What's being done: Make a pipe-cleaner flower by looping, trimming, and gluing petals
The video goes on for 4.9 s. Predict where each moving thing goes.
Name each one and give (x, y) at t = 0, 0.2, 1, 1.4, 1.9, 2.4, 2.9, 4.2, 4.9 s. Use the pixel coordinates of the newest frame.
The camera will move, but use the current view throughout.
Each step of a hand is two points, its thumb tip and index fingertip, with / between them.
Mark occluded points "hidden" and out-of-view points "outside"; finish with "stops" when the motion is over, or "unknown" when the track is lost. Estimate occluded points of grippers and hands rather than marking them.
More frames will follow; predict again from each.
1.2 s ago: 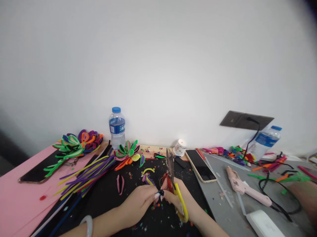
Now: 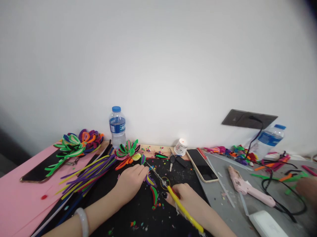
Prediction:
scissors with red and yellow handles: (171, 191) (171, 192) (171, 189) (172, 190) (174, 195) (176, 174) (176, 174) (176, 174) (178, 171)
blue and green pipe-cleaner petal: (150, 169) (150, 170) (150, 169) (149, 171) (148, 182) (151, 169) (162, 187) (152, 169) (149, 167)
left hand: (146, 173)/(146, 174) (146, 174)/(148, 174) (148, 169)/(146, 181) (148, 172)/(143, 179) (147, 186)/(135, 193) (150, 170)/(147, 181) (155, 192)/(157, 193) (151, 171)/(150, 181) (148, 168)/(148, 177)
right hand: (168, 196)/(177, 206) (167, 196)/(176, 208) (167, 195)/(177, 203) (169, 199)/(179, 200) (171, 207)/(179, 197) (179, 180)/(181, 175) (165, 186)/(169, 197) (181, 179)/(179, 168) (178, 178)/(182, 178)

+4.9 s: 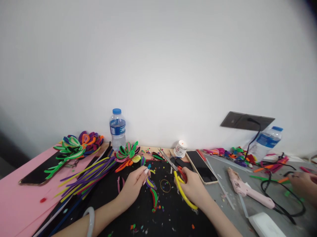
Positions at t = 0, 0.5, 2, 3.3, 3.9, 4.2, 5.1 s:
scissors with red and yellow handles: (177, 172) (171, 188) (171, 188) (172, 187) (169, 187) (169, 188) (175, 199)
blue and green pipe-cleaner petal: (149, 169) (149, 169) (151, 172) (148, 180) (151, 172) (150, 173) (151, 195)
left hand: (147, 170)/(148, 179) (148, 170)/(147, 181) (151, 174)/(150, 185) (152, 175)/(151, 184) (148, 177)/(152, 173) (149, 174)/(153, 177) (147, 198)/(154, 193)
right hand: (178, 180)/(182, 180) (169, 196)/(175, 190) (169, 201)/(176, 193) (170, 198)/(178, 197) (166, 192)/(176, 200) (166, 194)/(176, 201) (167, 220)/(179, 200)

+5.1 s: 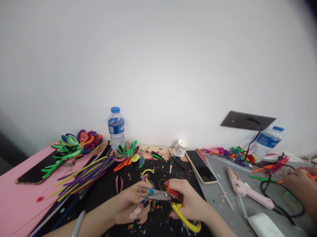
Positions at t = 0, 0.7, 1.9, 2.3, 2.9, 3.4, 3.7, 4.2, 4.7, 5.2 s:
scissors with red and yellow handles: (173, 199) (175, 177) (170, 186) (170, 186) (173, 178) (170, 181) stops
blue and green pipe-cleaner petal: (150, 195) (147, 174) (147, 178) (146, 179) (146, 181) (154, 181) (155, 181) (156, 188) stops
left hand: (145, 198)/(152, 194) (146, 174)/(147, 173) (151, 172)/(151, 180) (151, 173)/(151, 180) (151, 172)/(151, 177) (153, 178)/(151, 177) (154, 180)/(152, 178) (158, 188)/(158, 186) (159, 191)/(158, 183) (155, 186)/(156, 183)
right hand: (165, 220)/(178, 200) (173, 187)/(173, 172) (166, 193)/(173, 189) (166, 193)/(174, 191) (177, 182)/(176, 178) (176, 188)/(166, 180) (173, 185)/(167, 184) (165, 188)/(163, 196) (165, 187)/(164, 193) (164, 187)/(162, 194)

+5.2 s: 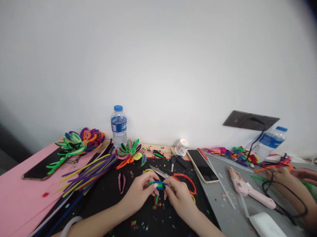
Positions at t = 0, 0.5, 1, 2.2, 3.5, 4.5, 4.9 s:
blue and green pipe-cleaner petal: (158, 186) (161, 185) (162, 186) (161, 186) (161, 184) (166, 172) (163, 162)
left hand: (158, 185)/(158, 181) (158, 182)/(159, 187) (158, 183)/(151, 196) (157, 184)/(149, 194) (156, 181)/(149, 191) (148, 168)/(144, 179) (144, 164)/(143, 174)
right hand: (166, 186)/(164, 192) (167, 184)/(165, 191) (168, 183)/(170, 195) (166, 185)/(166, 194) (168, 184)/(170, 192) (175, 175)/(176, 182) (175, 172)/(171, 172)

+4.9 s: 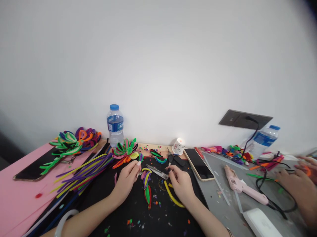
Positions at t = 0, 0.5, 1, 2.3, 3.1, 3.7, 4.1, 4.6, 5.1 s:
bunch of blue and purple pipe cleaners: hidden hidden hidden hidden hidden hidden hidden (119, 190) (139, 207)
left hand: (140, 163)/(140, 173) (145, 178)/(144, 189) (110, 154)/(102, 161) (109, 154)/(107, 158) (106, 157)/(105, 159) (108, 158)/(107, 159) unknown
right hand: (171, 171)/(168, 171) (165, 182)/(165, 189) (167, 181)/(168, 190) (166, 181)/(171, 189) (166, 181)/(170, 190) (167, 181)/(169, 190) (167, 181)/(168, 190) (168, 182)/(167, 186) (165, 182)/(167, 190)

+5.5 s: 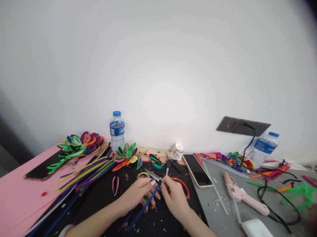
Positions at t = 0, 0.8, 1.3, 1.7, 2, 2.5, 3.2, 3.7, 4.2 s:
bunch of blue and purple pipe cleaners: (144, 208) (149, 209) (153, 208) (153, 211) (152, 209) (157, 212) (150, 208) (143, 212) (142, 210)
left hand: (156, 180)/(159, 189) (158, 189)/(153, 189) (159, 193)/(158, 198) (160, 193)/(156, 200) (159, 193)/(154, 200) (161, 196)/(155, 200) (158, 190)/(153, 202) (159, 194)/(151, 205) (158, 192)/(156, 202)
right hand: (163, 183)/(165, 191) (162, 187)/(166, 194) (161, 187)/(164, 195) (161, 187)/(158, 188) (158, 191)/(154, 187) (160, 189)/(158, 194) (159, 187)/(157, 188) (159, 188)/(159, 191) (160, 188)/(161, 199)

